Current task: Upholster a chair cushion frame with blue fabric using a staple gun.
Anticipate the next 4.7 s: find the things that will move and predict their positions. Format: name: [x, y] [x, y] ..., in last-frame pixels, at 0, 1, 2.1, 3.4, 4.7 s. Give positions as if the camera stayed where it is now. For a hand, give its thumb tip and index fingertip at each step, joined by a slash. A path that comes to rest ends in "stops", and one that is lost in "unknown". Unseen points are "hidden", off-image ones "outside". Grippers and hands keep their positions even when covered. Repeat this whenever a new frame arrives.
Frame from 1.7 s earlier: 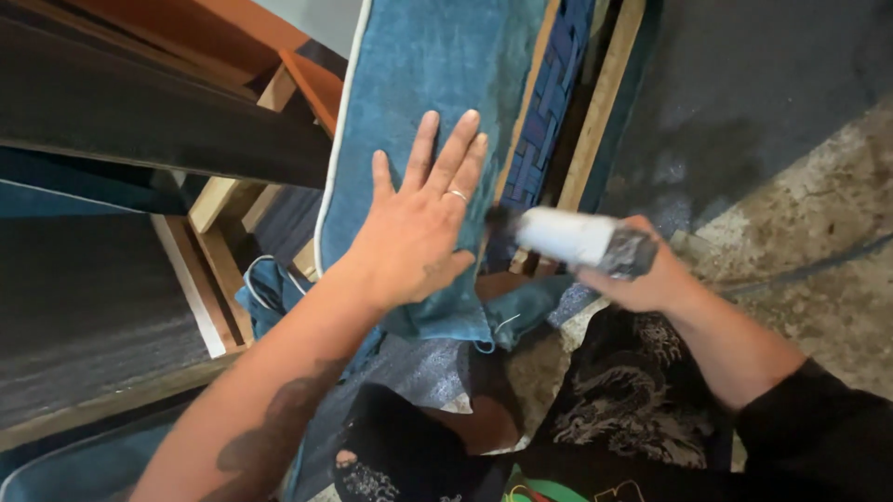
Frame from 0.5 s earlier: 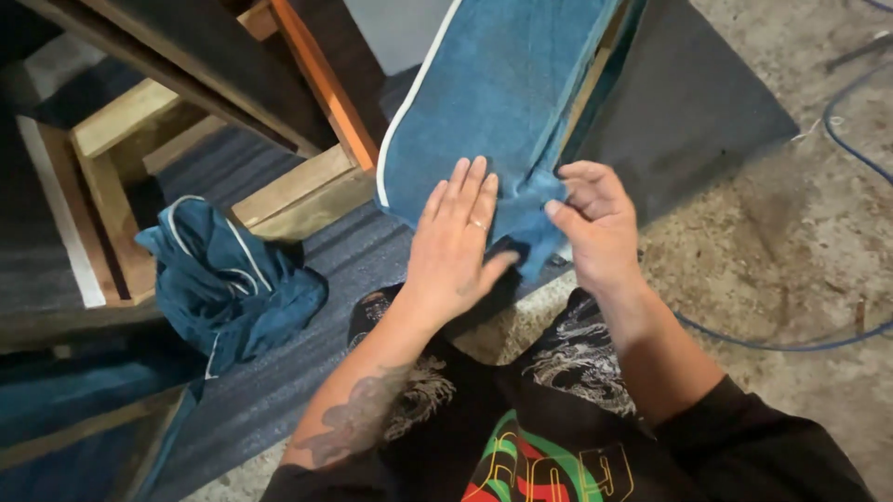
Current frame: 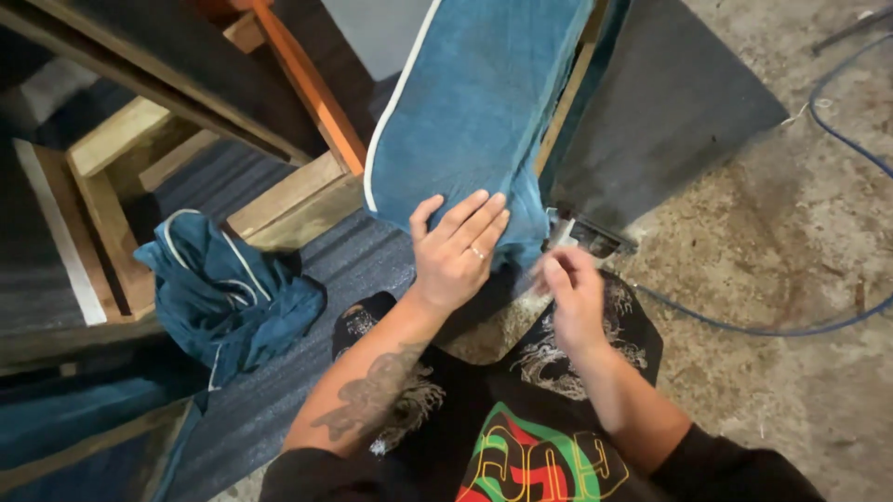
blue fabric-covered cushion frame: [474, 119] [511, 109] [491, 141] [499, 125] [514, 78]
pneumatic staple gun: [586, 237] [586, 237] [586, 237] [543, 292] [610, 204]
left hand: [493, 227]/[505, 210] [402, 75]/[430, 82] [469, 258]/[487, 172] [458, 238]/[498, 156] [490, 251]/[510, 162]
right hand: [552, 254]/[545, 264] [530, 232]/[517, 248] [516, 252]/[516, 247] [558, 326]/[530, 263] [598, 244]/[598, 223]

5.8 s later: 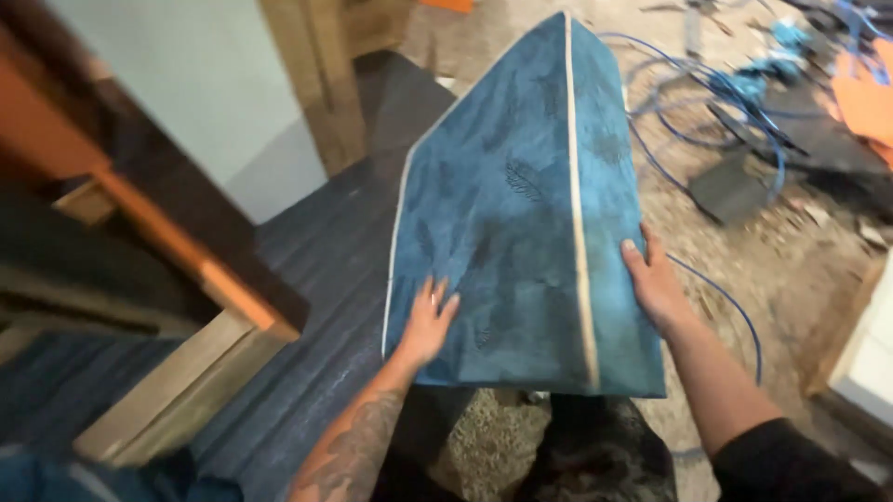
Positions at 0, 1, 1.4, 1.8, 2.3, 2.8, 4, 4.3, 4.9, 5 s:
blue fabric-covered cushion frame: [523, 230] [449, 266] [453, 297] [431, 305] [448, 285] [444, 299] [410, 277] [431, 268] [433, 285] [445, 276]
pneumatic staple gun: hidden [589, 389] [589, 389] [589, 389] [589, 389] [589, 389] [589, 389] [589, 389] [589, 389] [543, 383]
left hand: [456, 300]/[445, 276] [351, 332]/[323, 338] [326, 320]/[324, 343] [309, 355]/[309, 379] [324, 226]/[293, 205] [304, 228]/[279, 206] [315, 211]/[290, 188] [327, 206]/[307, 181] [287, 275]/[281, 277] [270, 278]/[274, 285]
right hand: [629, 245]/[645, 224] [618, 241]/[616, 245] [554, 236]/[588, 208] [497, 218]/[525, 190] [489, 219]/[505, 195] [525, 188]/[548, 157] [520, 343]/[558, 325] [497, 396]/[520, 368] [535, 469]/[548, 439] [553, 473]/[565, 444]

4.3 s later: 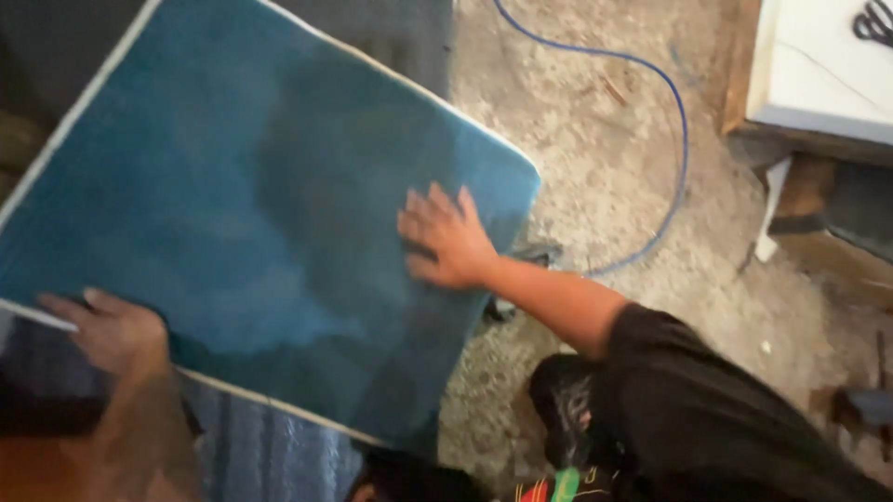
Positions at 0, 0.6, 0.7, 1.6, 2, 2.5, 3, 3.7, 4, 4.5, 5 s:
blue fabric-covered cushion frame: [265, 216] [291, 222] [292, 202] [259, 193] [262, 214] [240, 236] [301, 304] [270, 229] [299, 173] [321, 174] [248, 192]
pneumatic staple gun: [516, 275] [516, 275] [482, 212] [422, 250] [381, 277] [381, 277] [381, 277] [381, 277] [595, 223] [591, 210] [501, 186]
left hand: [92, 296]/[37, 302] [174, 363]/[177, 364] [169, 376]/[188, 368] [202, 366]/[242, 327] [245, 362]/[283, 327] [170, 410]/[139, 439] outside [321, 302]/[214, 265] [333, 247]/[237, 208] [340, 233]/[249, 203] [275, 272]/[198, 248]
right hand: [420, 256]/[413, 215] [513, 248]/[502, 219] [527, 236]/[518, 206] [409, 179]/[427, 178] [394, 145]/[409, 145] [383, 49]/[379, 62] [387, 81]/[363, 30] [540, 285]/[535, 272] [608, 323]/[597, 299] [613, 303]/[604, 294] [481, 247]/[485, 244]

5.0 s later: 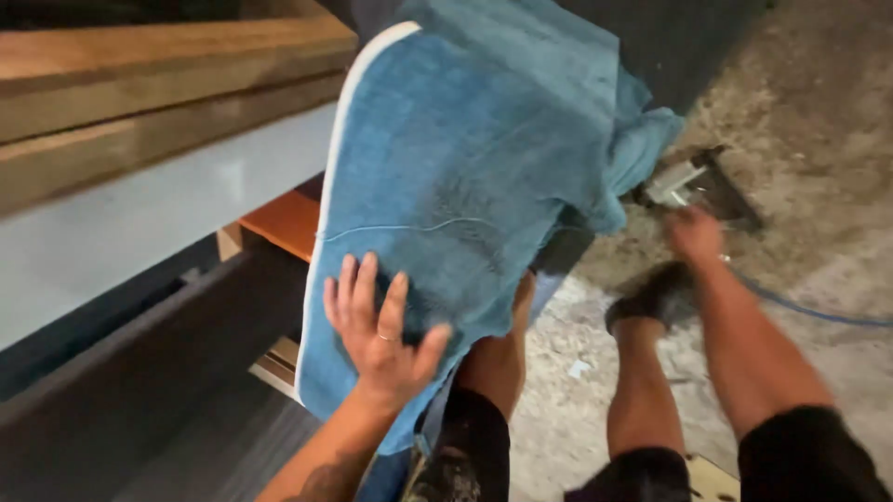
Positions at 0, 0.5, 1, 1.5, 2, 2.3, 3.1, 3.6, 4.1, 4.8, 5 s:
blue fabric-covered cushion frame: [467, 209] [440, 280] [455, 353] [487, 377] [502, 390] [495, 350] [486, 377] [503, 379] [507, 378] [595, 350] [592, 344]
left hand: [450, 322]/[401, 273] outside [371, 247]/[417, 207] [479, 364]/[459, 275] [577, 429]/[619, 389] [565, 404]/[618, 382] [477, 340]/[491, 288] [425, 237]/[515, 217] [611, 389]/[618, 337] [622, 370]/[654, 330] [625, 360]/[649, 319]
right hand: [675, 224]/[683, 220] [545, 347]/[530, 301] [604, 400]/[591, 351] [637, 384]/[619, 343] [660, 395]/[638, 360] [642, 340]/[620, 336] [675, 316]/[637, 308] [670, 324]/[645, 314] [646, 312]/[604, 316] [624, 324]/[603, 343] [627, 302]/[596, 321]

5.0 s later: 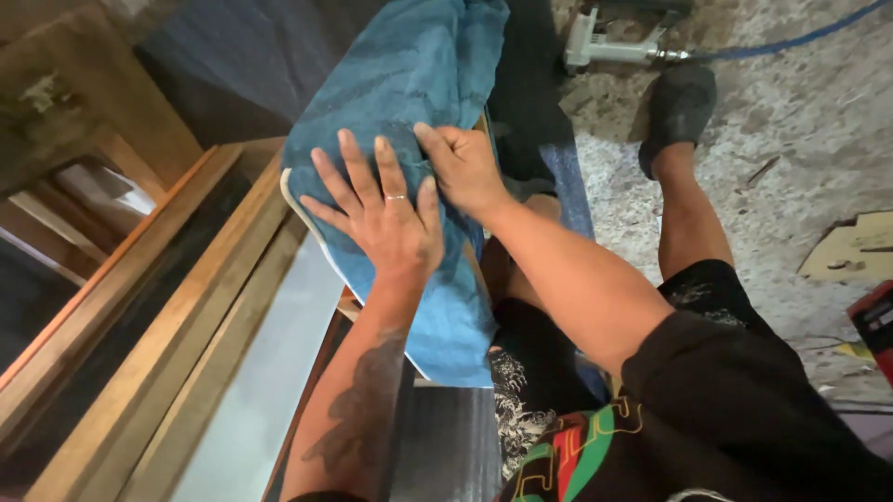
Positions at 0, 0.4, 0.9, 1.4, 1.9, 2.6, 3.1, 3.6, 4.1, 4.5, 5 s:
blue fabric-covered cushion frame: [405, 188] [412, 140] [422, 94] [398, 142] [385, 151] [372, 161] [345, 202] [387, 205] [400, 227] [370, 217] [374, 226]
pneumatic staple gun: [621, 38] [621, 38] [635, 43] [499, 129] [487, 152] [600, 47] [542, 82] stops
left hand: [436, 180]/[389, 135] [427, 162]/[374, 117] [424, 129]/[369, 77] [413, 138]/[355, 80] [406, 146]/[342, 85] [403, 133]/[331, 93] [367, 136]/[307, 94] [386, 179]/[328, 123] [312, 229]/[277, 181] [383, 235]/[331, 181] [372, 249]/[339, 195]
right hand: [419, 131]/[428, 165] [493, 88]/[507, 94] [627, 88]/[647, 57] [513, 167]/[489, 119] [508, 180]/[479, 135] [595, 92]/[579, 45] [456, 190]/[444, 182] [442, 188]/[441, 169] [469, 144]/[464, 151] [418, 161]/[410, 140] [433, 151]/[433, 136]

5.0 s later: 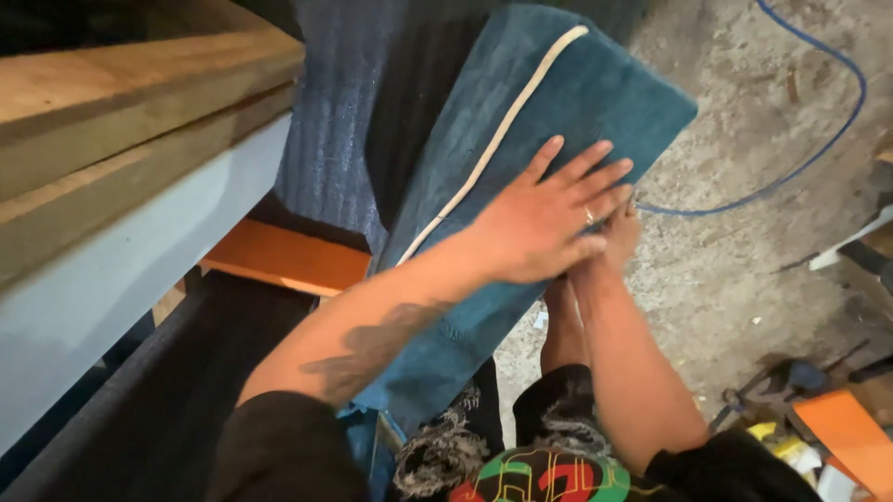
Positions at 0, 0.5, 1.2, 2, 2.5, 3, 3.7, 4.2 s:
blue fabric-covered cushion frame: [523, 209] [539, 219] [501, 196] [616, 144] [575, 154] [562, 169] [540, 181] [436, 228]
pneumatic staple gun: [646, 191] [646, 191] [646, 191] [648, 187] [660, 215] [650, 216] [613, 200] hidden
left hand: [586, 230]/[617, 167] [588, 125]/[585, 43] [595, 190]/[636, 146] [596, 188]/[628, 133] [567, 190]/[597, 133] [556, 198]/[593, 134] [543, 206]/[572, 138] [564, 229]/[534, 182]
right hand: [624, 185]/[604, 173] [638, 190]/[621, 180] [557, 178]/[594, 153] [618, 206]/[622, 192] [627, 238]/[625, 200] [612, 236]/[613, 201] [596, 232]/[602, 191] unknown

